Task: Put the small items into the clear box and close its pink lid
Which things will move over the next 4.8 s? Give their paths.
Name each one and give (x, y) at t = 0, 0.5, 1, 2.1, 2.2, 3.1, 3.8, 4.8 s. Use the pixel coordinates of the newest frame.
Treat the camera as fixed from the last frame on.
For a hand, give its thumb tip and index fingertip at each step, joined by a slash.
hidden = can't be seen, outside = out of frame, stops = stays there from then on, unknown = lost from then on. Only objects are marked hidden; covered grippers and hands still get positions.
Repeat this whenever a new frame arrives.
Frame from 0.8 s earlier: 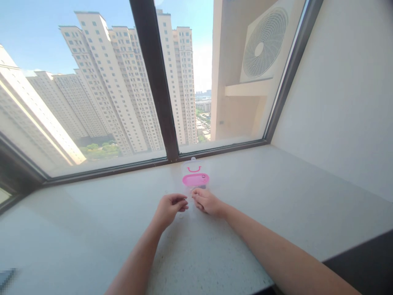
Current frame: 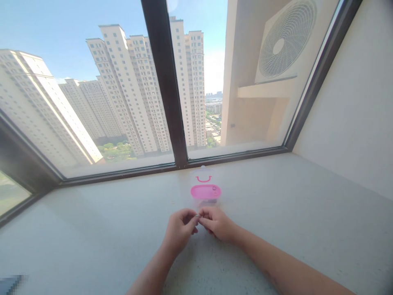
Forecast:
small silver metal clip: (199, 216) (197, 223) (195, 224) (194, 220) (193, 218) (198, 216) stops
left hand: (200, 216)/(199, 221) (197, 224)/(198, 228) (193, 228)/(196, 231) (191, 220)/(193, 225) (192, 218)/(194, 223) (188, 204)/(190, 206) (191, 209)/(192, 210) (190, 209)/(192, 216)
right hand: (198, 221)/(200, 223) (195, 225)/(202, 235) (191, 233)/(191, 234) (193, 224)/(193, 231) (194, 222)/(196, 231) (200, 215)/(200, 219) (200, 218)/(201, 221) (200, 219)/(200, 223)

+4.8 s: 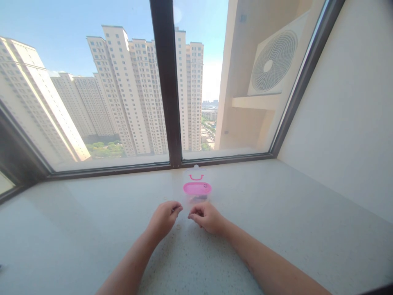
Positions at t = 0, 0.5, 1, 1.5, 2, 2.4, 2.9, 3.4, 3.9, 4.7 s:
small silver metal clip: (189, 216) (189, 214) (189, 214) (189, 213) (193, 208) (192, 210) (188, 215) (188, 216) (190, 213) (191, 214)
right hand: (190, 218)/(190, 221) (191, 216)/(190, 219) (191, 216)/(190, 219) (191, 215)/(192, 218) (195, 209)/(196, 213) (193, 211)/(194, 215) (190, 217)/(190, 221) (191, 218)/(190, 221) (192, 215)/(192, 218) (193, 216)/(194, 219)

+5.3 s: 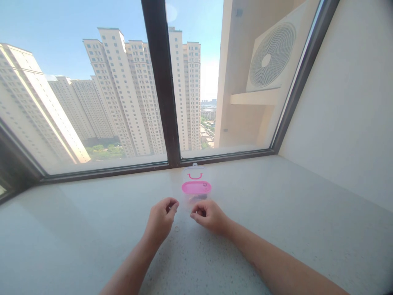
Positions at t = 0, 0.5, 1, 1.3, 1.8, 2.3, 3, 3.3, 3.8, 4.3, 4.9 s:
small silver metal clip: (191, 215) (191, 214) (191, 211) (193, 202) stops
right hand: (193, 217)/(194, 219) (192, 215)/(193, 217) (192, 212)/(193, 215) (195, 205)/(195, 210) (194, 203)/(195, 208) (195, 203)/(195, 207) (196, 204)/(196, 208) (198, 200)/(198, 204) stops

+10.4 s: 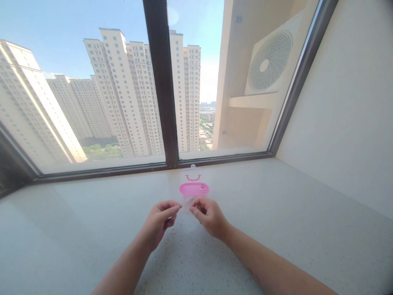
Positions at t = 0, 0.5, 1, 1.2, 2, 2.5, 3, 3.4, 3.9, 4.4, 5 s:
right hand: (191, 209)/(192, 210) (191, 208)/(191, 210) (192, 208)/(191, 210) (192, 207)/(191, 209) (193, 206)/(191, 208) (193, 204)/(192, 209) stops

